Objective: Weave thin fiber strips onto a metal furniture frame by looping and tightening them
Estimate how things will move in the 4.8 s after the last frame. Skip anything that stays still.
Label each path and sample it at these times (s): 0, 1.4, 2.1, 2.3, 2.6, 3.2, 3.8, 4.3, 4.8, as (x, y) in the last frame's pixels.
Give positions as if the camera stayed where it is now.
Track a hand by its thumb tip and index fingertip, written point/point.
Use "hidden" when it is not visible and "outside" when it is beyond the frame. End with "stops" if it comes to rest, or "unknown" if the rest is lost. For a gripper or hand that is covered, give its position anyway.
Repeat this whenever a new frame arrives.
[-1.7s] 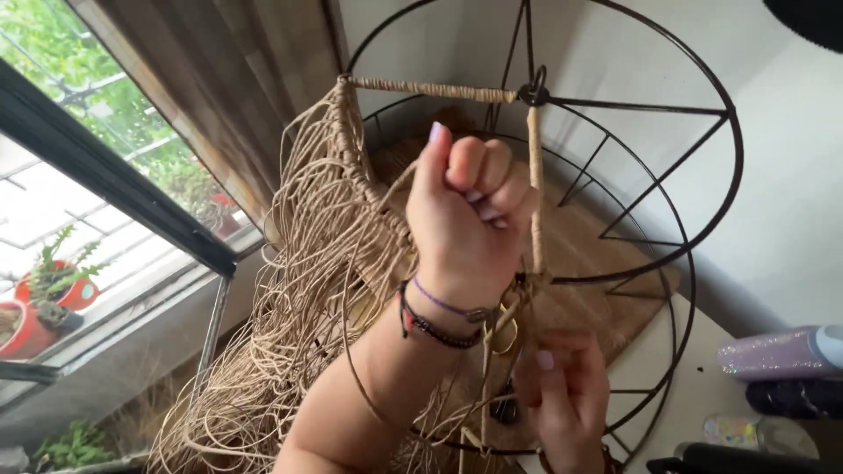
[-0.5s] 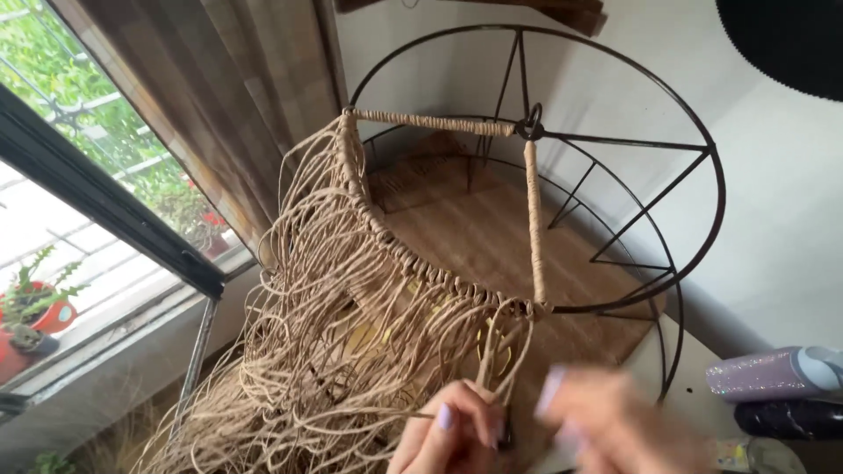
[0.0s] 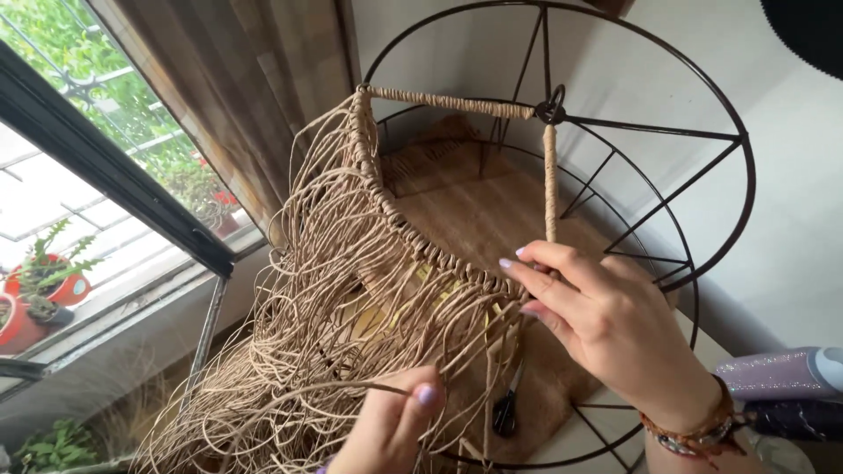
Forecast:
left hand: (434, 388)/(425, 421) outside outside outside outside outside outside outside outside
right hand: (529, 301)/(516, 257) outside/(414, 458) outside outside outside outside outside outside outside

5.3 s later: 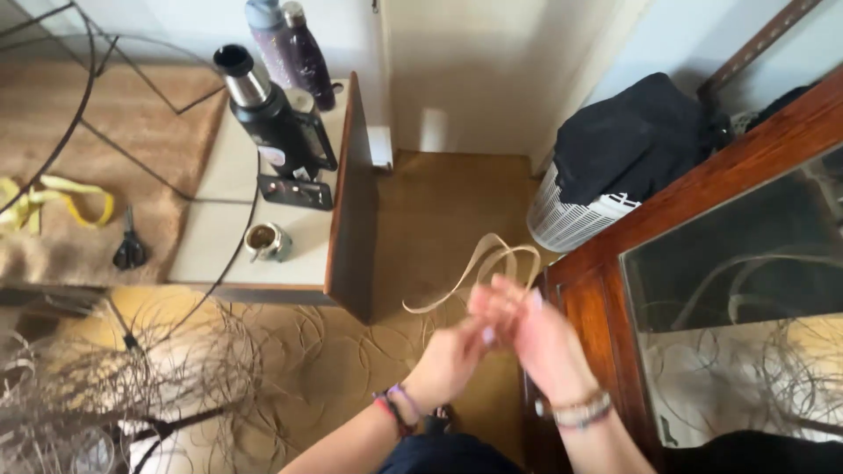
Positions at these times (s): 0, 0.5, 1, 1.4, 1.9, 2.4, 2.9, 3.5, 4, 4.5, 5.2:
long tan fiber strand: (494, 257) (455, 340) (477, 286) (442, 327) (471, 325) (496, 302) (460, 309) (480, 295) (474, 401) (452, 384) (478, 298)
left hand: (485, 332)/(489, 339) (442, 276)/(469, 280) (483, 385)/(494, 365) (422, 289)/(451, 291) (443, 376)/(469, 347) (476, 397)/(483, 398) (481, 387)/(481, 378) (456, 397)/(462, 382) (439, 353)/(457, 373) (385, 305)/(404, 316) (462, 365)/(464, 373)
right hand: (532, 299)/(494, 286) (472, 385)/(472, 399) (497, 327)/(479, 353) (481, 380)/(455, 381) (492, 360)/(475, 388) (523, 350)/(495, 368) (511, 328)/(481, 337) (503, 348)/(488, 375) (516, 321)/(482, 317) (494, 364)/(472, 377) (518, 334)/(473, 325)

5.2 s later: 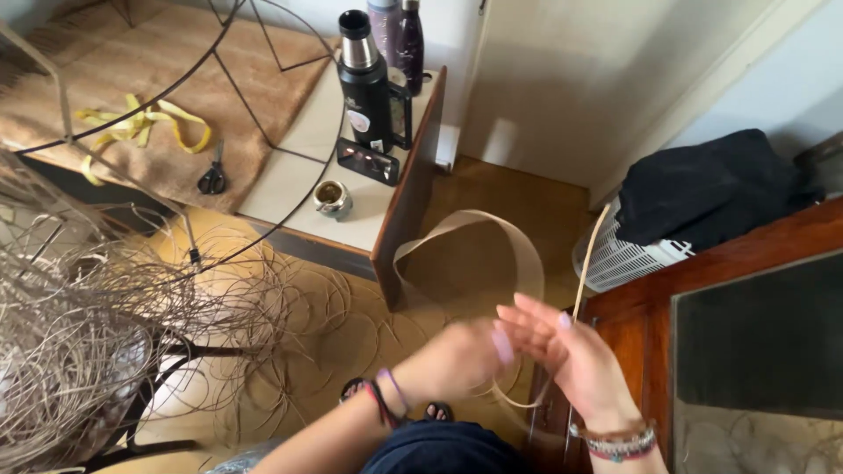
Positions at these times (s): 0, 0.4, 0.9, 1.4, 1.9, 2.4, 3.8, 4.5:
long tan fiber strand: (524, 283) (478, 340) (510, 375) (514, 358) (494, 373) (482, 384) (493, 294) (479, 291)
left hand: (493, 344)/(492, 352) (446, 273)/(464, 288) (481, 316)/(491, 260) (461, 311)/(484, 313) (446, 284)/(465, 306) (480, 313)/(500, 295) (328, 295)/(337, 292) (375, 329)/(353, 301)
right hand: (560, 321)/(516, 305) (526, 364)/(490, 362) (524, 339)/(514, 366) (538, 326)/(530, 351) (538, 320)/(521, 322) (494, 326)/(477, 333) (596, 308)/(586, 324) (549, 303)/(541, 310)

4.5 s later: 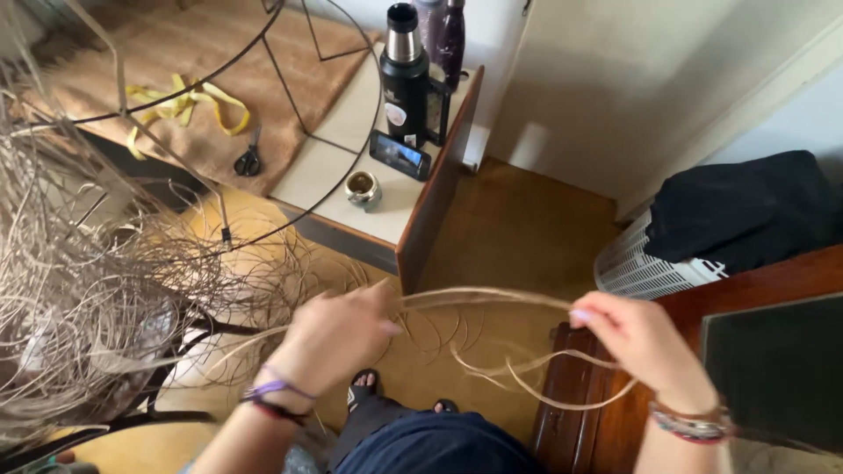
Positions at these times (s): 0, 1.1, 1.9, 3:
long tan fiber strand: (507, 296) (505, 374) (470, 281) (456, 272)
left hand: (400, 324)/(380, 294) (510, 333)/(501, 289) (310, 304)/(325, 301) (358, 303)/(361, 302)
right hand: (578, 315)/(569, 321) (510, 316)/(511, 320) (543, 292)/(539, 303) (537, 288)/(530, 291)

